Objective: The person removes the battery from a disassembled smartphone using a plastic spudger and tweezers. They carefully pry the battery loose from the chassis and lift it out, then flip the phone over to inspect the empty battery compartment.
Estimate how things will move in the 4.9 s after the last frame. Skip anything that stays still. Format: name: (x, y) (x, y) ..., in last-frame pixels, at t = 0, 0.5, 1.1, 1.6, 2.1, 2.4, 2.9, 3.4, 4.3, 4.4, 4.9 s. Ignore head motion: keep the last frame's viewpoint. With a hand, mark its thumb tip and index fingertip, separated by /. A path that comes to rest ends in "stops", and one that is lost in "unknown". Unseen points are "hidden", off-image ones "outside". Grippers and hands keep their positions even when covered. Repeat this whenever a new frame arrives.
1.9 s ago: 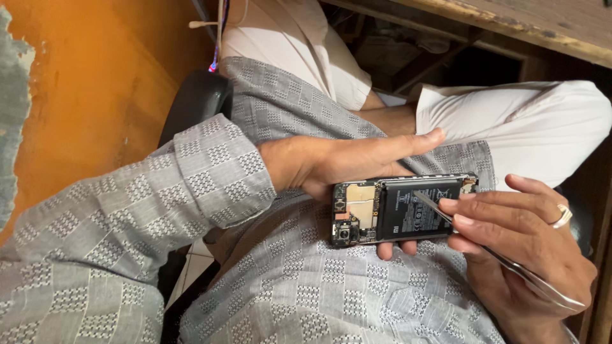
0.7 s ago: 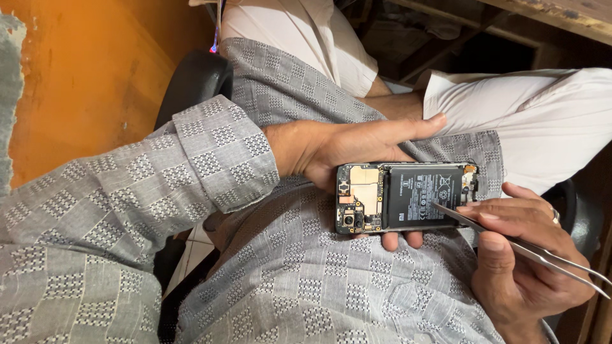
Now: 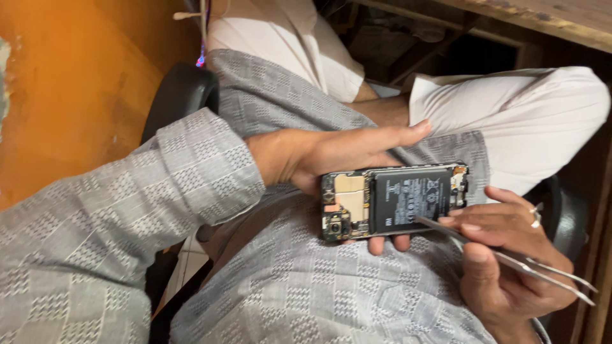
opened smartphone with black battery: (394, 203) (397, 199) (428, 156) (425, 163) (427, 167) (433, 166) (410, 170) (408, 174) (420, 173) (412, 175) (412, 163)
curved metal tweezers: (505, 257) (572, 279) (448, 224) (422, 229) (421, 236) (433, 224) (437, 185) (446, 203) (442, 234) (441, 243) (444, 252)
left hand: (426, 122)/(428, 217) (425, 118)/(436, 208) (400, 119)/(437, 173) (403, 126)/(455, 175) (410, 134)/(453, 185) (412, 136)/(447, 179) (398, 127)/(428, 161) (391, 129)/(424, 160) (406, 144)/(432, 177) (399, 136)/(429, 174) (390, 127)/(437, 159)
right hand: (473, 238)/(472, 231) (526, 243)/(497, 226) (403, 197)/(416, 182) (402, 204)/(415, 201) (412, 211)/(416, 211) (430, 201)/(427, 199) (417, 182)/(417, 183) (407, 198)/(414, 168) (405, 202)/(423, 205) (406, 205)/(419, 209) (403, 213)/(419, 214)

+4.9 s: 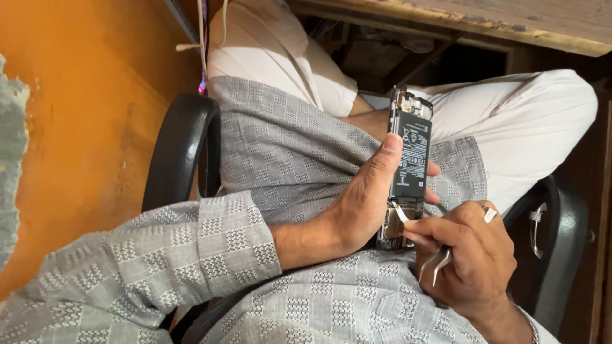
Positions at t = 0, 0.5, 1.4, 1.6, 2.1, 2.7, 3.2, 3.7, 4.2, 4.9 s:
opened smartphone with black battery: (409, 170) (492, 87) (489, 46) (485, 48) (485, 46) (483, 47) (483, 49) (473, 45) (470, 42) (468, 37)
curved metal tweezers: (444, 256) (502, 212) (466, 175) (475, 174) (478, 181) (483, 192) (490, 208) (492, 221) (497, 232) (499, 246)
white adhesive pull strip: (401, 213) (462, 149) (455, 109) (457, 112) (459, 114) (462, 118) (466, 123) (460, 126) (461, 129) (460, 132)
left hand: (385, 138)/(434, 164) (428, 44)/(524, 71) outside/(538, 20) outside/(529, 21) outside/(534, 15) outside/(527, 21) outside/(532, 32) outside/(523, 16) outside/(521, 17) outside/(520, 13)
right hand: (403, 219)/(418, 220) (469, 168)/(490, 166) (480, 144)/(472, 121) (480, 150)/(479, 126) (462, 145)/(479, 133) (463, 157)/(483, 141) (464, 167)/(485, 153) (469, 177)/(481, 164) (468, 184)/(484, 171) (477, 188)/(487, 179)

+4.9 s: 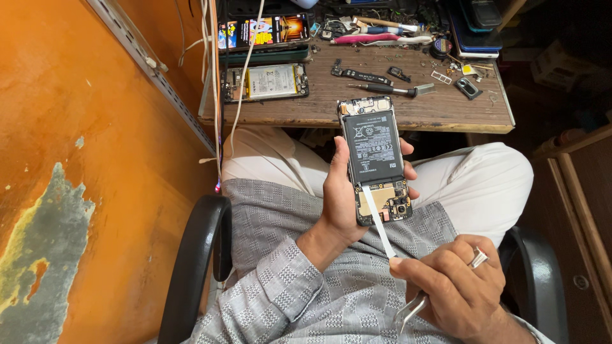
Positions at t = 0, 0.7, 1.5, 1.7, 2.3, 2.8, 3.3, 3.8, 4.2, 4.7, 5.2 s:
curved metal tweezers: (416, 305) (422, 316) (427, 327) (429, 330) (436, 335) (427, 327) (394, 259) (405, 249) (410, 260) (421, 276) (433, 285)
white adhesive pull strip: (379, 222) (379, 226) (379, 229) (379, 230) (380, 233) (377, 230) (370, 209) (378, 212) (375, 215) (376, 221) (379, 221)
left hand: (333, 135)/(402, 144) (331, 136)/(398, 141) (330, 135)/(396, 141) (330, 135)/(393, 140) (328, 135)/(391, 137) (325, 134)/(386, 132) (332, 142)/(403, 146) (337, 145)/(408, 154) stops
right hand: (400, 260)/(398, 255) (399, 274)/(402, 267) (398, 294)/(403, 279) (400, 295)/(405, 282) (409, 283)/(411, 282) (401, 294)/(403, 278) (382, 230)/(379, 222) (381, 210)/(391, 214) (384, 226)/(395, 229) (394, 242)/(403, 246) (402, 247)/(413, 254)

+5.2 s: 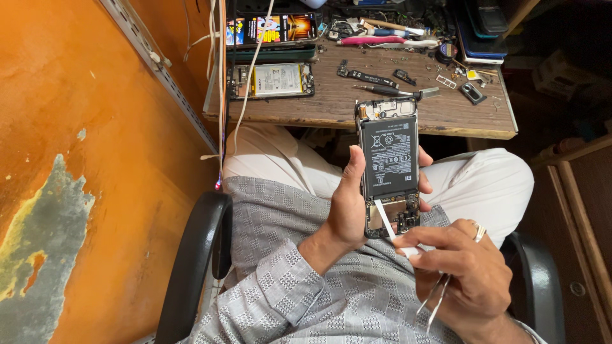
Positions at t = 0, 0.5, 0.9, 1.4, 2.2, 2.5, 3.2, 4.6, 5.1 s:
opened smartphone with black battery: (389, 167) (391, 168) (392, 167) (392, 168) (388, 167) (388, 166) (389, 166) (376, 157) (381, 153)
curved metal tweezers: (440, 287) (465, 279) (472, 284) (453, 302) (451, 317) (472, 324) (522, 326) (514, 330) (474, 271)
white adhesive pull strip: (386, 222) (400, 218) (402, 223) (391, 232) (384, 240) (393, 244) (417, 243) (398, 246) (390, 220)
left hand: (349, 143)/(416, 151) (350, 145)/(418, 153) (351, 144)/(418, 151) (351, 146)/(415, 146) (347, 145)/(414, 150) (346, 142)/(413, 149) (348, 141)/(416, 150) (335, 133)/(400, 135) (343, 133)/(408, 139)
right hand: (408, 248)/(420, 255) (433, 242)/(447, 243) (433, 250)/(450, 251) (413, 264)/(431, 270) (406, 284)/(426, 291) (426, 285)/(445, 295) (473, 291)/(494, 294) (454, 313)/(475, 314) (422, 256)/(439, 256)

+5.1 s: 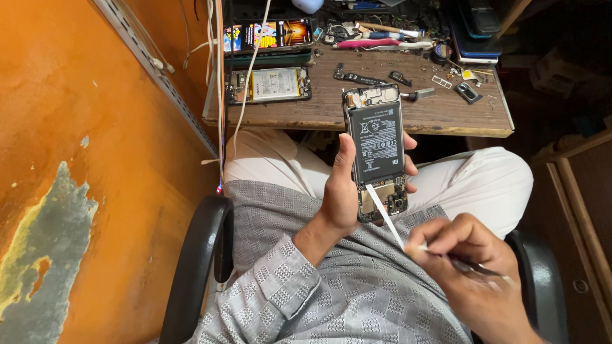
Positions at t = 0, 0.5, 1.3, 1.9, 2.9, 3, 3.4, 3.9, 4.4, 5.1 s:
opened smartphone with black battery: (376, 153) (363, 132) (330, 96) (362, 27) (357, 41) stops
curved metal tweezers: (471, 268) (428, 225) (460, 168) hidden (426, 58) stops
white adhesive pull strip: (387, 219) (380, 178) (332, 134) (361, 56) (360, 69) (359, 66) (359, 68) (358, 70) (357, 72) (361, 78)
left hand: (338, 133)/(402, 139) (324, 115)/(391, 120) (291, 87)/(348, 78) (331, 13)/(380, 8) (326, 34)/(375, 35) stops
right hand: (420, 254)/(436, 254) (389, 196)/(408, 191) (415, 177)/(413, 164) (434, 83)/(431, 59) (368, 71)/(374, 66) (372, 65)/(375, 65) (369, 65)/(368, 54) (366, 78)/(363, 60) (361, 83)/(367, 74) (369, 89)/(375, 81)

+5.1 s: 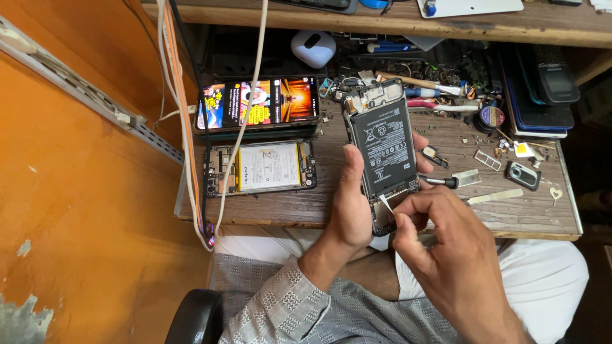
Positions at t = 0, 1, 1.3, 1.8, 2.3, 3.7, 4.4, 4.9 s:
white adhesive pull strip: (386, 204) (382, 211) (383, 212) (382, 214) (389, 216) (373, 228) (375, 236) (392, 236)
right hand: (397, 224)/(408, 214) (390, 240)/(400, 229) (395, 237)/(406, 228) (391, 249)/(403, 238) (410, 248)/(420, 240) (385, 280)/(394, 269) (390, 296)/(397, 286) (425, 299)/(433, 291)

